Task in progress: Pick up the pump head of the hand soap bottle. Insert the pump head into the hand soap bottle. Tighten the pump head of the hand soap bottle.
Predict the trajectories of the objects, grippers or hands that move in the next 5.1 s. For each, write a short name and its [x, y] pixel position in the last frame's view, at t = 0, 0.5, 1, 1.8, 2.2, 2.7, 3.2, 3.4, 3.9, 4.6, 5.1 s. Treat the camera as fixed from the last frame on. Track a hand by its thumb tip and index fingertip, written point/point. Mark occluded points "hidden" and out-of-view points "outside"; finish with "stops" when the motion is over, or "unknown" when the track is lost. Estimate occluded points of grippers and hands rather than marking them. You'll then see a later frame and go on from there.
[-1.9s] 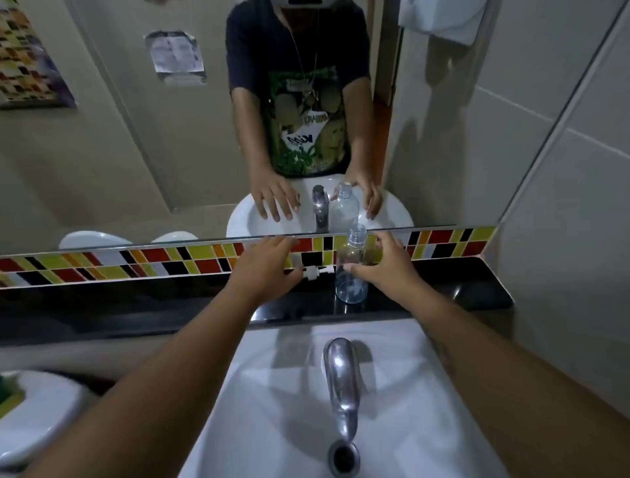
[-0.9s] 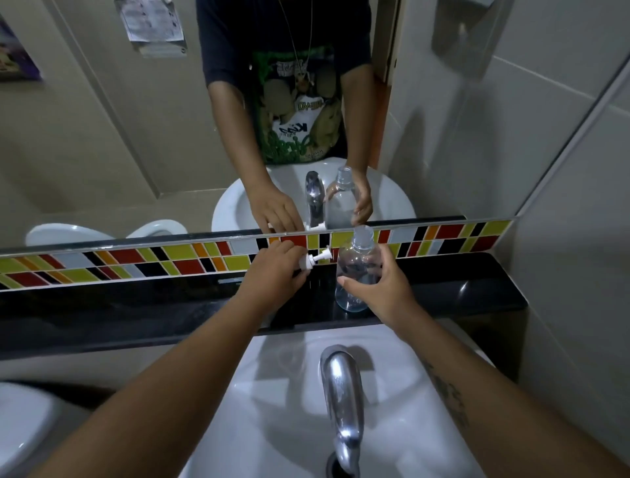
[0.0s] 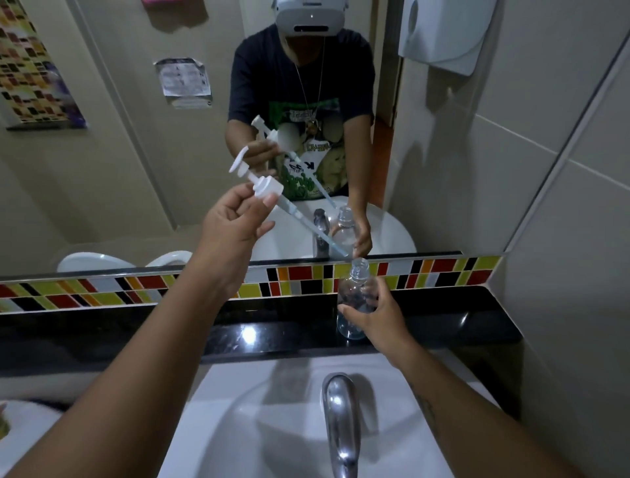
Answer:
white soap pump head with tube: [268, 188] [283, 194] [355, 213] [362, 256] stops
left hand: [274, 194]/[268, 187] [286, 199]/[286, 192] [358, 230]/[355, 217] [363, 272]/[367, 258] [361, 272]/[363, 257] [366, 285]/[356, 248] [366, 302]/[356, 262] [366, 301]/[357, 265] stops
right hand: [338, 306]/[357, 281] [338, 306]/[358, 278] [339, 308]/[355, 282] [337, 308]/[359, 279] [338, 309]/[359, 280] [339, 313]/[362, 272] [366, 275]/[373, 244] [350, 271]/[356, 252] [357, 266]/[355, 246] [359, 268]/[359, 254] [355, 266]/[358, 243]

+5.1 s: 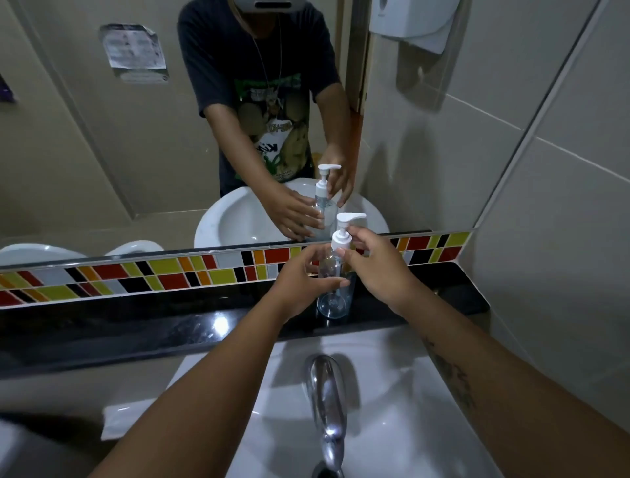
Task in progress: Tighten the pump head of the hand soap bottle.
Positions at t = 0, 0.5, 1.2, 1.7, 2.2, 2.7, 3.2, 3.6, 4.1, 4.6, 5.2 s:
left hand: [347, 281]/[337, 248] [348, 281]/[336, 248] [348, 281]/[334, 249] [349, 280]/[332, 237] [352, 281]/[337, 248] [350, 281]/[334, 246] [350, 281]/[335, 244] [352, 280]/[337, 244] [353, 280]/[337, 246] [352, 278]/[336, 246] [339, 282]/[328, 246]
right hand: [336, 245]/[338, 221] [342, 245]/[340, 222] [336, 243]/[334, 225] [334, 243]/[330, 229] [333, 245]/[333, 226] [341, 244]/[342, 226] [325, 244]/[340, 233] [335, 246]/[333, 227] [333, 244]/[331, 224] [329, 244]/[335, 222] [363, 215]/[343, 191]

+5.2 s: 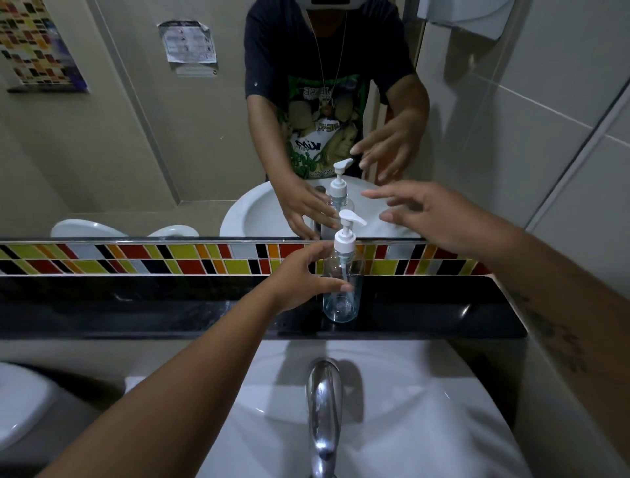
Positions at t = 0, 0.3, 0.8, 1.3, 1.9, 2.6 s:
clear plastic soap bottle: [342, 287] [342, 288] [342, 288] [343, 288] [343, 286] [341, 272]
left hand: [350, 286]/[344, 246] [347, 288]/[346, 246] [346, 288]/[346, 248] [356, 290]/[346, 245] [335, 310]/[319, 264] [339, 291]/[328, 260]
right hand: [379, 215]/[359, 188] [370, 223]/[342, 207] [352, 220]/[325, 209] [356, 228]/[331, 207] [352, 309]/[359, 265] [345, 294]/[353, 261]

